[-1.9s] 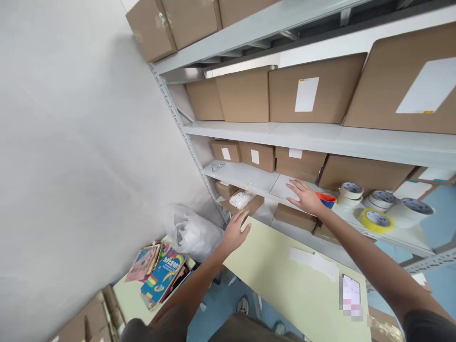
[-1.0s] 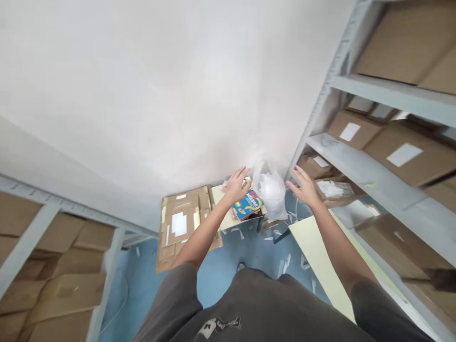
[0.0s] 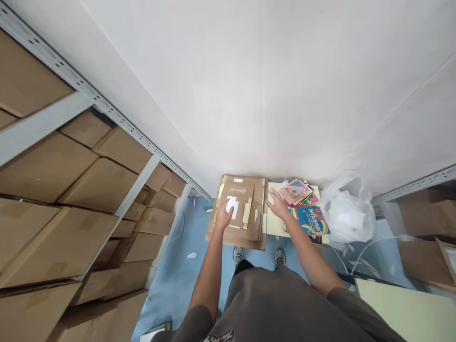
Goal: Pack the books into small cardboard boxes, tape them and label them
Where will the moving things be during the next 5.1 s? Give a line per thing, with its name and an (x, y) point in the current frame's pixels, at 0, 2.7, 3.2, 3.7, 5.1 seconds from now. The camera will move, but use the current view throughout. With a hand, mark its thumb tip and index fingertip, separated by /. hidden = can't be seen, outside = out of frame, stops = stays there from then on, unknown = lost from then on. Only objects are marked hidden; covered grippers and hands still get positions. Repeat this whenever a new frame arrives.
small pink book: (292, 192) (292, 192) (290, 186) (290, 185) outside
left hand: (232, 207)/(231, 199) (273, 198)/(272, 191) (282, 189)/(280, 188) (284, 190)/(280, 189) outside
right hand: (267, 201)/(267, 190) (289, 206)/(292, 199) (286, 203)/(284, 194) unknown

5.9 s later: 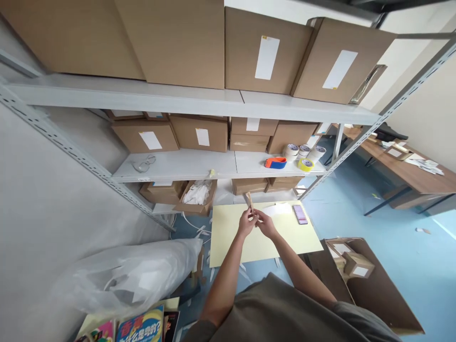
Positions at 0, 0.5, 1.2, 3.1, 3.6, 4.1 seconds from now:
small pink book: (250, 204) (257, 202) (266, 194) (242, 223) (224, 220) (219, 218)
left hand: (258, 217)/(254, 208) (251, 211)/(248, 199) (278, 204)/(272, 191) (245, 233)/(241, 226) unknown
right hand: (257, 221)/(255, 211) (271, 211)/(267, 205) (277, 210)/(272, 194) (250, 226)/(249, 225) (231, 223)/(232, 219) (265, 210)/(264, 202)

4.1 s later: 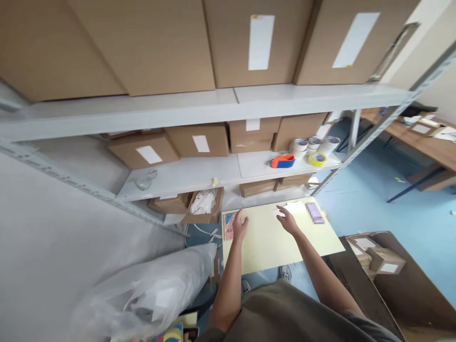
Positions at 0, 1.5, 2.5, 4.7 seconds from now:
orange and blue tape dispenser: (283, 161) (294, 185) (312, 233) hidden
left hand: (253, 215)/(247, 206) (264, 209)/(262, 201) (287, 241)/(283, 231) outside
right hand: (277, 216)/(276, 207) (298, 191)/(296, 190) (321, 240)/(315, 232) outside

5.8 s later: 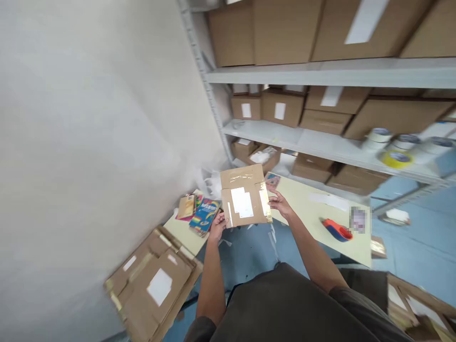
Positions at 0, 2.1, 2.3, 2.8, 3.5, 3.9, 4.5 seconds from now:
small cardboard box with white labels: (245, 197) (304, 188) (304, 190) (298, 189) stops
right hand: (269, 204)/(269, 192) (318, 202)/(315, 204) (320, 204)/(317, 204) (315, 196)/(317, 195) (310, 193)/(310, 193) (317, 194)/(313, 195) (305, 198)/(317, 194)

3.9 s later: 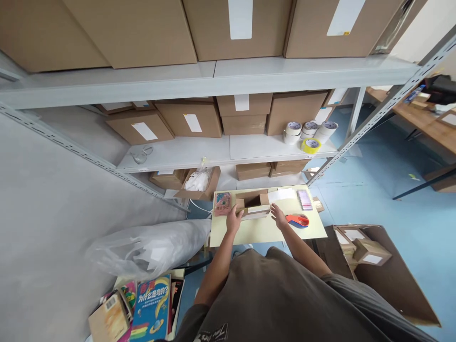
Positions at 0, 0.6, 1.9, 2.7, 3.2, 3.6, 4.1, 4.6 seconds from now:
small cardboard box with white labels: (253, 204) (253, 207) (256, 215) (260, 224) (262, 221) stops
left hand: (242, 211)/(238, 204) (244, 209)/(243, 197) (243, 217)/(246, 211) (250, 227)/(250, 219) (255, 220)/(249, 212) stops
right hand: (273, 205)/(269, 204) (265, 214)/(272, 202) (264, 224)/(269, 213) (270, 230)/(273, 219) (282, 225)/(283, 211) (300, 226)/(299, 215) (297, 228)/(295, 219) (293, 220)/(294, 217)

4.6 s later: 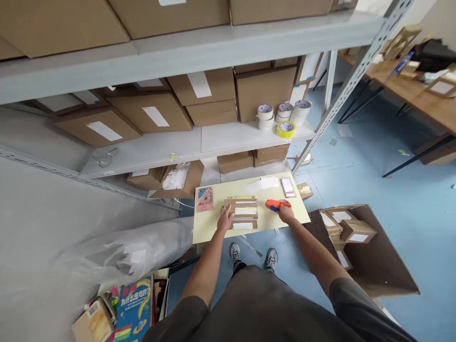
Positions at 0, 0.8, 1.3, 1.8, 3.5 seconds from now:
orange and blue tape dispenser: (277, 205) (248, 209) (250, 207) (248, 206) (239, 204)
left hand: (233, 212)/(230, 204) (234, 210)/(231, 202) (236, 201)/(240, 208) (232, 196)/(233, 194) (228, 202)/(230, 204)
right hand: (275, 210)/(276, 206) (243, 216)/(246, 207) (246, 215)/(248, 208) (247, 214)/(248, 206) (234, 209)/(243, 205)

